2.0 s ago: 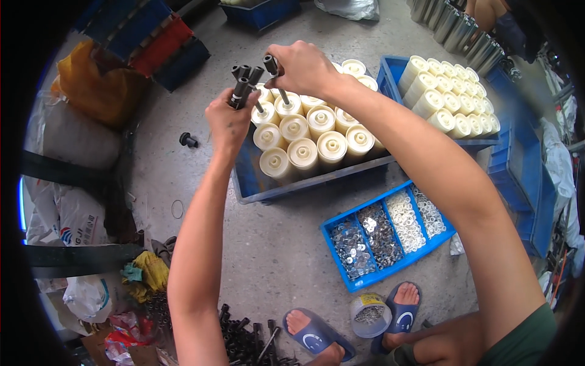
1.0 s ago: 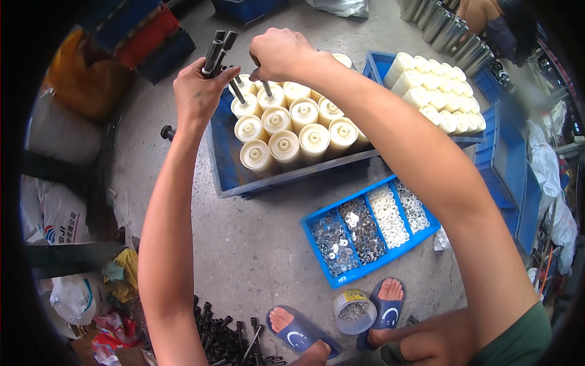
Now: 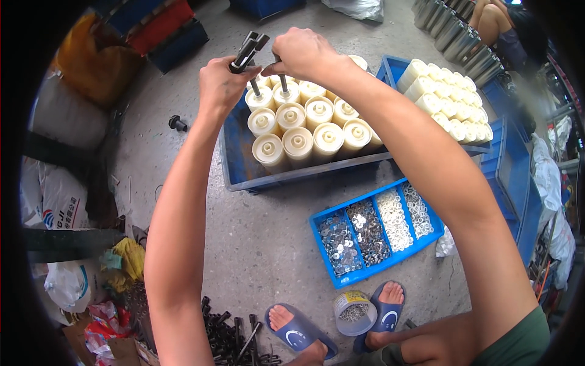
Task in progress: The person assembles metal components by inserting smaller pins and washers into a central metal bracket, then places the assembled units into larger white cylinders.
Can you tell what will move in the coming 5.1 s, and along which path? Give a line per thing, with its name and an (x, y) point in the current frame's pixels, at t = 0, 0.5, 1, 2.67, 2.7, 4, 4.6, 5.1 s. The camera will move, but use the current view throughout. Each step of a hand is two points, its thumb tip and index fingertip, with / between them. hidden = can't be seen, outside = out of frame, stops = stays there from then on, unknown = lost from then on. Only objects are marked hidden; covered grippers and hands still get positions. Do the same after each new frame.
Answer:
black metal rod with socket end: hidden hidden (273, 103) (288, 65) (287, 65) (287, 87) (286, 94) (284, 98)
black metal rod with socket end: hidden hidden hidden (248, 81) (246, 82) (253, 102) (252, 101) (251, 108)
black metal rod with socket end: hidden hidden hidden (226, 47) (224, 48) (237, 89) (227, 80) (215, 67)
left hand: (254, 70)/(244, 69) (249, 74)/(243, 74) (231, 68)/(244, 76) (244, 51)/(243, 51) (243, 50)/(241, 50) (256, 94)/(241, 98) (261, 83)/(244, 78) (243, 72)/(235, 71)
right hand: (280, 68)/(284, 59) (283, 60)/(284, 57) (254, 55)/(268, 59) (271, 39)/(284, 32) (269, 38)/(282, 31) (283, 81)/(274, 65) (275, 86)/(274, 69) (280, 89)/(282, 77)

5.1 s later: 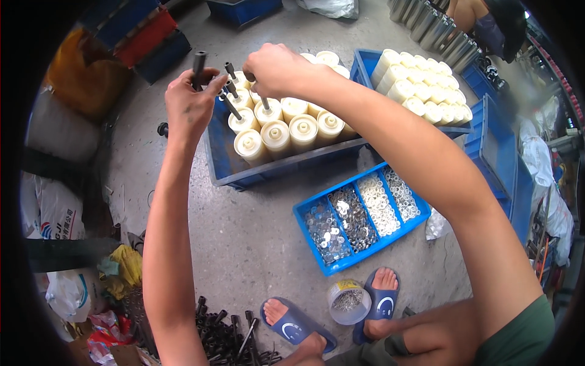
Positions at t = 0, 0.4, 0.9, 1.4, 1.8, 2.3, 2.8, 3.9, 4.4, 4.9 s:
black metal rod with socket end: (197, 71) (215, 79) (217, 83) (239, 72) (227, 77) (215, 103) (222, 100) (233, 120) (226, 117) (231, 121)
left hand: (222, 74)/(215, 74) (229, 86)/(223, 85) (236, 94)/(225, 94) (252, 92)/(234, 93) (240, 83)/(223, 93) (168, 54)/(200, 52) (176, 47)/(204, 43) (226, 95)/(217, 82) (218, 94)/(206, 94) (226, 100)/(214, 105)
right hand: (257, 88)/(258, 77) (255, 92)/(256, 81) (265, 91)/(262, 80) (273, 89)/(267, 84) (267, 84)/(268, 74) (255, 100)/(256, 90) (259, 96)/(258, 86) (250, 93)/(246, 88) (247, 95)/(244, 88) (246, 97)/(232, 92)

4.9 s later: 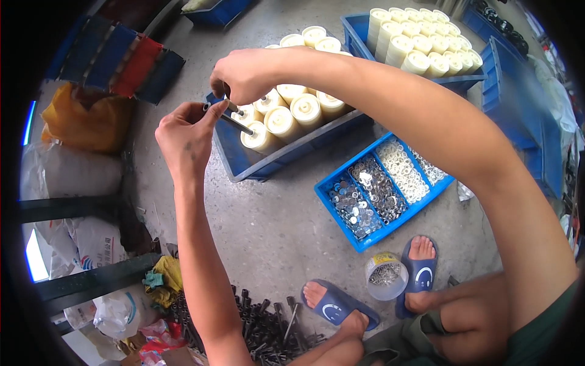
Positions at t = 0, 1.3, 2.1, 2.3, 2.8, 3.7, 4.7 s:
black metal rod with socket end: (230, 121) (237, 145) (242, 133) (238, 135) stops
black metal rod with socket end: hidden hidden (272, 297) (265, 273) (306, 250) (345, 238) (330, 241)
small white washer: hidden hidden hidden hidden (401, 173) (383, 199) hidden
left hand: (218, 104)/(209, 112) (274, 311)/(270, 308) (267, 291)/(244, 273) (224, 277)/(220, 279) (276, 274)/(280, 273) (313, 257)/(316, 260) (300, 260)/(304, 260)
right hand: (237, 96)/(223, 95) (226, 129)/(224, 120) (233, 141)/(247, 109) (260, 135)/(270, 106) (403, 179)/(403, 171) (385, 199)/(383, 194) (386, 180)/(386, 174)

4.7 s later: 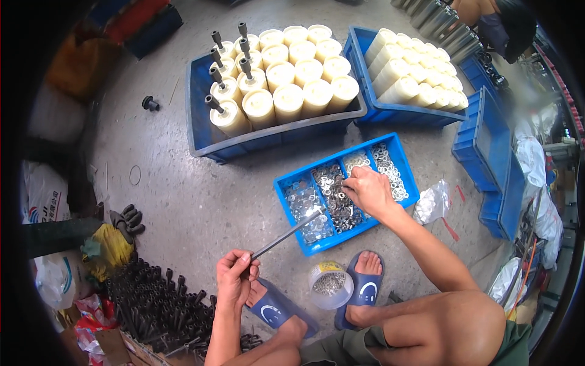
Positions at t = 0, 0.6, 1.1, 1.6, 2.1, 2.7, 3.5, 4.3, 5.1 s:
black metal rod with socket end: (279, 240) (288, 236) (296, 232) (295, 201) (216, 77) (245, 61) (259, 67) (256, 83) (248, 94)
small metal washer: (344, 188) (331, 198) (327, 207) hidden hidden hidden hidden hidden hidden
left hand: (245, 253)/(249, 255) (251, 252)/(254, 254) (255, 255)/(259, 256) (260, 216)/(263, 214) (195, 59)/(186, 69) (237, 31)/(233, 25) (266, 52)/(254, 26) (226, 178)/(222, 179) (267, 214)/(266, 213)
right hand: (346, 190)/(347, 185) (338, 193)/(335, 195) (327, 213)/(329, 190) (274, 247)/(278, 208) (287, 237)/(284, 226) (296, 193)/(293, 186) (261, 18)/(261, 6) (257, 61)/(266, 48) (247, 67)/(260, 54)

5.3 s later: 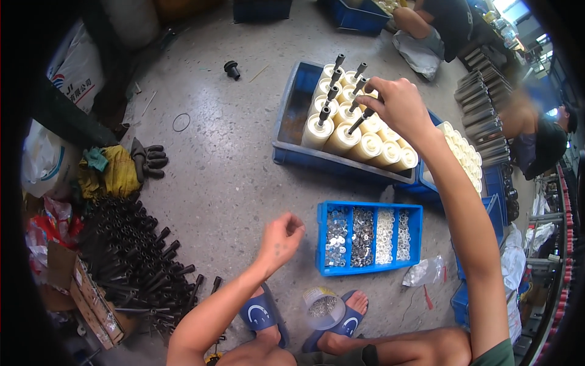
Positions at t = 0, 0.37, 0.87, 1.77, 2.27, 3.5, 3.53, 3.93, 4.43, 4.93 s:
bundle of black metal rods: hidden hidden hidden (110, 256) (112, 249) (208, 276) (215, 273) (283, 256) (281, 233) (290, 240)
left hand: (301, 228)/(299, 227) (274, 267)/(271, 266) (196, 340)/(192, 338) (108, 273)/(94, 239) (109, 265)/(99, 245) (216, 280)/(216, 272) (228, 274)/(227, 271) (276, 223)/(285, 230) (267, 239)/(272, 242) (303, 235)/(300, 226)
right hand: (363, 101)/(373, 95) (374, 113)/(377, 105) unknown

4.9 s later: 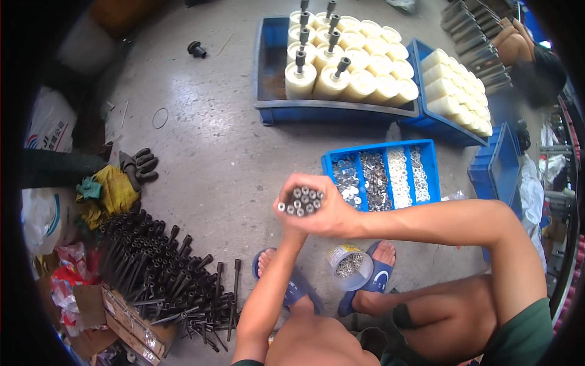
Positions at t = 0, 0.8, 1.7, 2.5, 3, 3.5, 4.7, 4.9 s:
bundle of black metal rods: (303, 202) (297, 205) (296, 192) (292, 191) (287, 196) (285, 197) (288, 197) (290, 199)
handful of white washers: hidden (406, 174) (407, 180) (413, 177) (384, 172) (419, 176) (391, 183) (392, 181)
left hand: (315, 193)/(310, 184) (311, 190)/(303, 184) (309, 186)/(298, 182) (306, 183)/(297, 181) (302, 181)/(294, 183) (300, 182)/(293, 182) (299, 185)/(295, 185) (300, 186)/(297, 186)
right hand: (287, 216)/(286, 203) (410, 188)/(408, 167) (401, 186)/(404, 176) (411, 174)/(408, 171) (384, 157)/(372, 165) (415, 160)/(411, 171) (382, 187)/(385, 181) (382, 183)/(384, 177)

